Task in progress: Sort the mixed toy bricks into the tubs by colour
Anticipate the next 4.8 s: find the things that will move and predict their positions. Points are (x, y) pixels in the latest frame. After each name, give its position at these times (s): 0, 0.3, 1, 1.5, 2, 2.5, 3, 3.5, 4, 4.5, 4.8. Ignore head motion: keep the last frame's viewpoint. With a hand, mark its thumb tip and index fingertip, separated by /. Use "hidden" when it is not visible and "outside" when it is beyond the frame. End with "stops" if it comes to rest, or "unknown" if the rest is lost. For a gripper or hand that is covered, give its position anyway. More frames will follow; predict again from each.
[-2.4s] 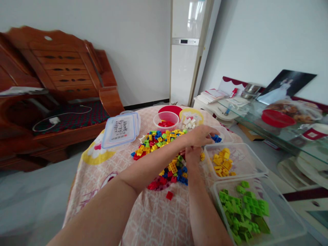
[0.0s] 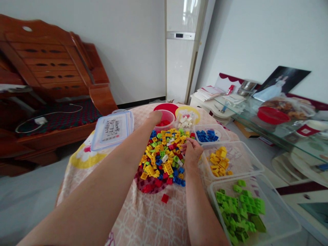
white brick: (165, 159) (165, 159) (165, 159) (165, 159) (165, 159) (165, 159) (165, 159) (166, 157) (173, 146) (182, 126) hidden
right hand: (187, 141)/(185, 139) (192, 141)/(191, 137) (216, 136)/(221, 125) (185, 140)/(182, 139) (164, 144)/(165, 141) (227, 142)/(212, 135) (211, 133)/(205, 133) (163, 160)/(166, 161) (171, 146)/(172, 141) (182, 128)/(186, 120) (175, 137)/(173, 137)

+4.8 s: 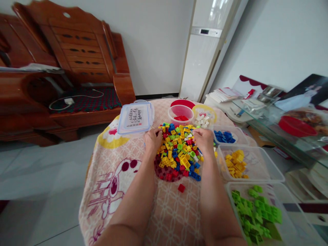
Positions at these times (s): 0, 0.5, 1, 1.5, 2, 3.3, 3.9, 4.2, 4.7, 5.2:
small white brick: (189, 142) (189, 142) (191, 137) (193, 132) (203, 128) hidden hidden hidden hidden hidden
small white brick: hidden hidden hidden hidden hidden hidden (193, 131) (203, 128) hidden hidden
right hand: (194, 132)/(191, 133) (192, 138)/(191, 135) (191, 135)/(190, 135) (197, 131)/(198, 132) (206, 126)/(209, 126) (186, 139)/(185, 140) (196, 130)/(196, 133) (207, 127)/(209, 127) (194, 130)/(192, 131) (188, 139)/(188, 139)

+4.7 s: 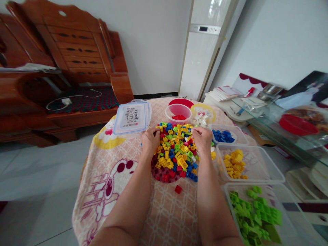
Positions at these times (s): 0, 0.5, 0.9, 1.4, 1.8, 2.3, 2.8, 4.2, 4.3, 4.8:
white brick: hidden hidden hidden (192, 132) (191, 134) (203, 125) hidden hidden hidden hidden
right hand: (192, 130)/(190, 130) (186, 139)/(186, 138) (190, 133)/(188, 134) (193, 129)/(193, 129) (192, 129)/(192, 131) (205, 125)/(206, 122) (203, 128)/(202, 126) (205, 127)/(205, 120) (207, 127)/(206, 121) (206, 148)/(208, 140)

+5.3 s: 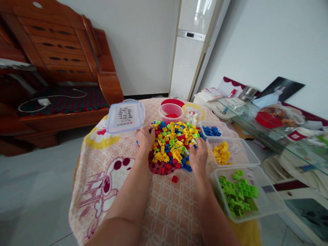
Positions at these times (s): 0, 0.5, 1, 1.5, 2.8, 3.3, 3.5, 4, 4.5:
white brick: hidden hidden hidden hidden hidden (189, 134) (189, 134) (189, 136) (195, 122)
right hand: (192, 146)/(194, 138) (193, 149)/(194, 142) (194, 148)/(195, 141) (195, 147)/(197, 141) (187, 142)/(189, 133) (191, 123)/(188, 119) (195, 123)/(193, 122) (187, 132)/(188, 136) (197, 121)/(196, 119)

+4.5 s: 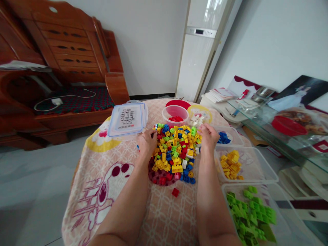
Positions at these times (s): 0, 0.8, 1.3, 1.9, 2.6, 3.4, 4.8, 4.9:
right hand: (203, 126)/(203, 123) (204, 144)/(202, 143) (201, 144)/(200, 143) (201, 129)/(202, 129) (199, 133)/(196, 132) unknown

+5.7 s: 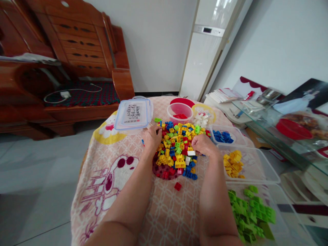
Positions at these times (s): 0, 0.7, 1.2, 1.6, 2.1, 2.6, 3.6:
wide white brick: (191, 153) (196, 132) hidden hidden hidden hidden hidden
white square brick: (188, 161) (188, 161) (188, 161) (188, 161) (188, 161) (188, 161) (183, 135)
left hand: (160, 130)/(162, 129) (160, 130)/(162, 129) (160, 130)/(162, 129) (160, 130)/(162, 129) (160, 130)/(163, 129) (187, 152)/(189, 153) (181, 134)/(181, 134)
right hand: (195, 149)/(192, 149) (198, 133)/(199, 131) (208, 125)/(210, 123) (194, 132)/(195, 134) (189, 144)/(193, 147) (203, 131)/(201, 135) (184, 133)/(183, 137)

